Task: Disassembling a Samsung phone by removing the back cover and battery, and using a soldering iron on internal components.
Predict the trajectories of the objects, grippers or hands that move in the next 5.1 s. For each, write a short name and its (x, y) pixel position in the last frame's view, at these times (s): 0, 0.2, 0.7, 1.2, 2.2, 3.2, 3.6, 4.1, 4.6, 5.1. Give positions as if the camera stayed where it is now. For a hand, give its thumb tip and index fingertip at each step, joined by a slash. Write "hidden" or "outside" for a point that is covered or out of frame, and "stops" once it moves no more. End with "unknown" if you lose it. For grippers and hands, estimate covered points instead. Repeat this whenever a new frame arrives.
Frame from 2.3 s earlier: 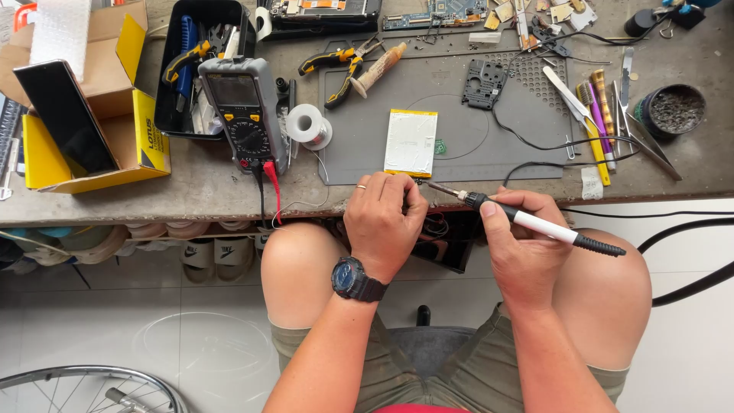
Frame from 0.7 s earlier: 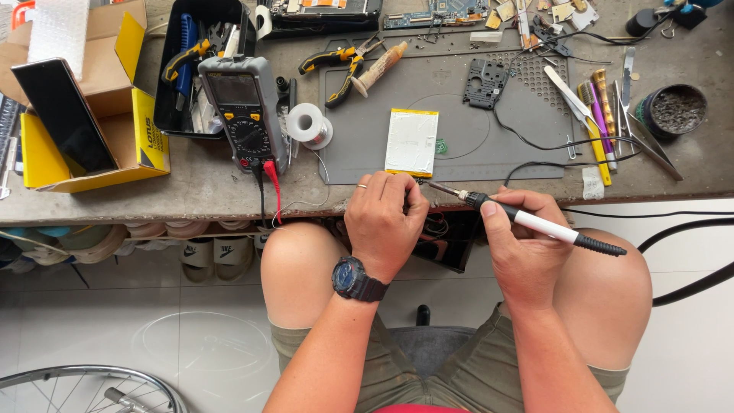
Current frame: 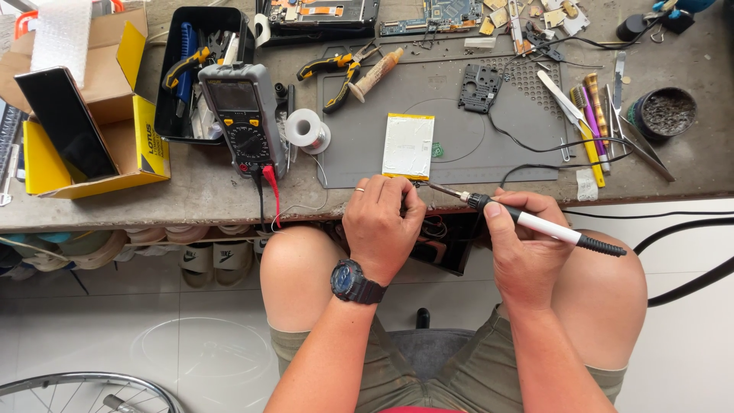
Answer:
white and black soldering iron: (528, 220) (529, 221) (532, 222) (539, 226) (540, 226) (539, 225) (547, 224) outside outside outside
left hand: (403, 192)/(405, 197) (403, 192)/(404, 196) (404, 192)/(404, 197) (405, 193)/(405, 197) (407, 195)/(405, 193) (407, 193)/(405, 195) (405, 195)/(406, 197) (411, 195)/(405, 199) (409, 199)/(408, 208) (415, 200)/(409, 199)
right hand: (491, 200)/(506, 202) (492, 200)/(506, 202) (495, 202)/(507, 203) (502, 204)/(515, 205) (502, 204)/(516, 205) (502, 201)/(516, 204) (507, 200)/(521, 202) (732, 146)/outside outside outside

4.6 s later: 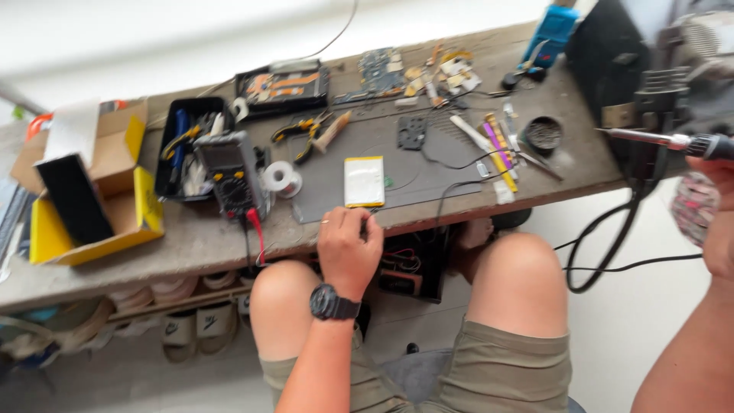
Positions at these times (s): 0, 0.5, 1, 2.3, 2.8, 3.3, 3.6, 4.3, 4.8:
white and black soldering iron: (713, 147) outside outside outside outside outside stops
thin black cable: (482, 180) (483, 183) (479, 183) (474, 183) (476, 182) (481, 184) (473, 189) (463, 187) (472, 185)
left hand: (366, 220)/(366, 227) (372, 222)/(367, 222) (367, 220)/(362, 219) (365, 220)/(362, 221) (367, 221)/(362, 221) (365, 222)/(363, 224) (343, 216)/(341, 209) (364, 176)/(341, 165) (387, 187)/(345, 161)
right hand: (701, 188)/(709, 156) outside outside outside outside (547, 175)/(561, 154) (413, 216)/(410, 202) (414, 221)/(411, 218) (433, 225)/(430, 229)

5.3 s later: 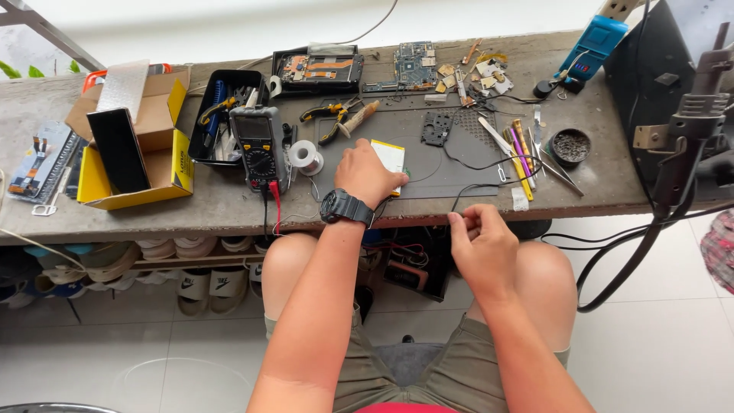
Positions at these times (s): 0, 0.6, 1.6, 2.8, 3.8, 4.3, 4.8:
white battery with yellow edges: (388, 164) (392, 168) (381, 121) (294, 3) (291, 22) (296, 25) (307, 41)
thin black cable: (487, 186) (479, 176) (477, 158) (426, 35) (399, 12) (390, 17) (382, 25)
left hand: (406, 179)/(366, 155) (392, 160)/(377, 152) (379, 110)/(371, 102) (288, 5)/(291, 22) (287, 25)/(283, 41) (294, 30)/(293, 42) (311, 45)/(303, 59)
right hand: (455, 216)/(468, 218) (476, 191)/(478, 180) (495, 105)/(485, 114) (462, 53)/(455, 45) (387, 72)/(382, 38) (372, 48)/(362, 28) (385, 21)/(390, 9)

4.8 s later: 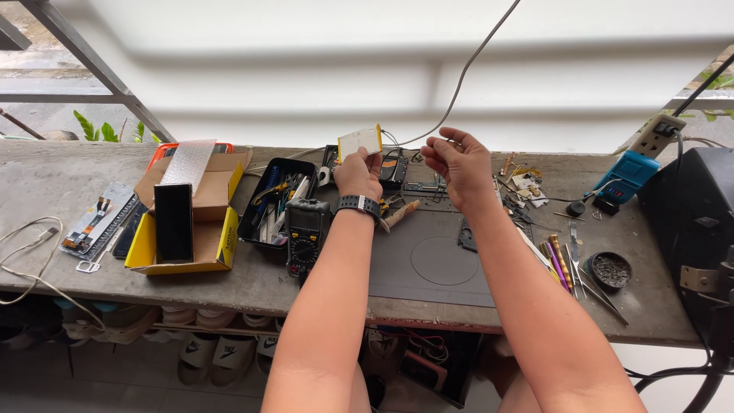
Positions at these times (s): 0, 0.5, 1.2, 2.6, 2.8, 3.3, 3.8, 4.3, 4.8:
white battery with yellow edges: (360, 143) (354, 157) (356, 162) (358, 158) (358, 158) (363, 162) stops
thin black cable: (434, 143) (453, 153) (451, 155) (456, 182) stops
left hand: (364, 147)/(353, 155) (358, 160)/(328, 164) (356, 169)/(330, 163) (372, 165)/(333, 158) (374, 162)/(333, 157) (411, 159)/(375, 142) (470, 265)/(467, 239) (465, 266)/(465, 246) (408, 213)/(406, 199)
right hand: (437, 142)/(441, 132) (429, 165)/(433, 156) (427, 175)/(425, 160) (425, 203)/(421, 197) (427, 202)/(423, 195) (437, 209)/(433, 201) (493, 254)/(488, 248) (478, 258)/(473, 250) (468, 252)/(464, 247)

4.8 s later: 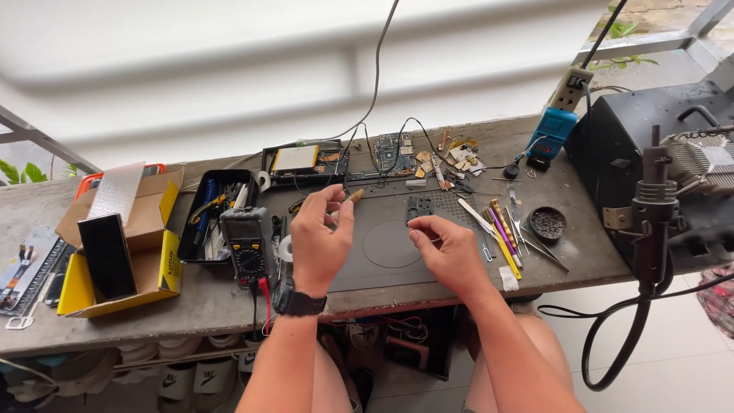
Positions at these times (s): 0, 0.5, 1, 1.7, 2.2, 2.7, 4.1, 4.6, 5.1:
left hand: (345, 202)/(341, 189) (380, 234)/(377, 218) (388, 240)/(386, 224) (390, 242)/(387, 225) (390, 242)/(387, 225) (389, 241)/(385, 222) (385, 253)/(391, 243) (410, 357)/(412, 346) (393, 324)/(394, 311)
right hand: (413, 231)/(409, 226) (415, 231)/(411, 227) (416, 233)/(410, 230) (416, 236)/(410, 232) (413, 237)/(408, 233) (412, 239)/(406, 235) (414, 255)/(408, 249) (405, 311)/(394, 327) (405, 234)/(405, 227)

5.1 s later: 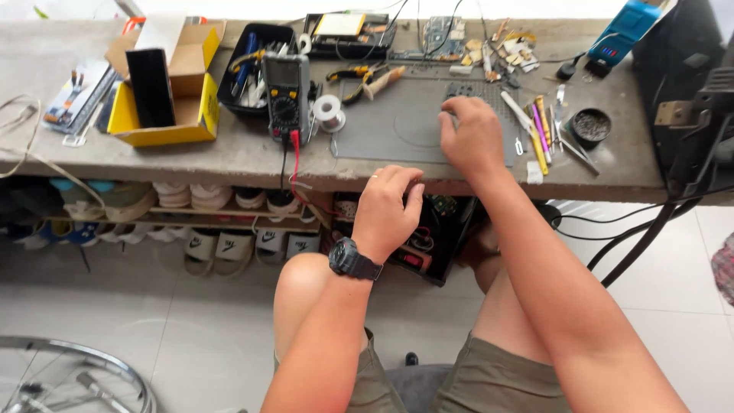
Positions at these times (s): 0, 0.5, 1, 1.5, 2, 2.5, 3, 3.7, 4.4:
black plastic motherboard cover: (458, 92) (458, 92) (458, 92) (467, 93) (446, 93) (390, 33) (354, 22) stops
tan flux tube: (384, 81) (384, 81) (384, 81) (384, 81) (384, 81) (384, 81) (384, 81) (384, 81) (373, 58)
left hand: (419, 183)/(421, 174) (416, 156)/(421, 148) (427, 128)/(429, 122) (429, 125)/(429, 120) (429, 127)/(429, 121) (426, 126)/(427, 120) (423, 126)/(425, 127) (419, 144)/(419, 144) (391, 147)/(369, 126)
right hand: (442, 114)/(444, 107) (437, 98)/(471, 83) (445, 99)/(479, 85) (455, 105)/(489, 90) (457, 99)/(459, 94) (404, 40)/(400, 33) (367, 29)/(365, 24) (401, 97)/(395, 94) (371, 86)/(373, 83)

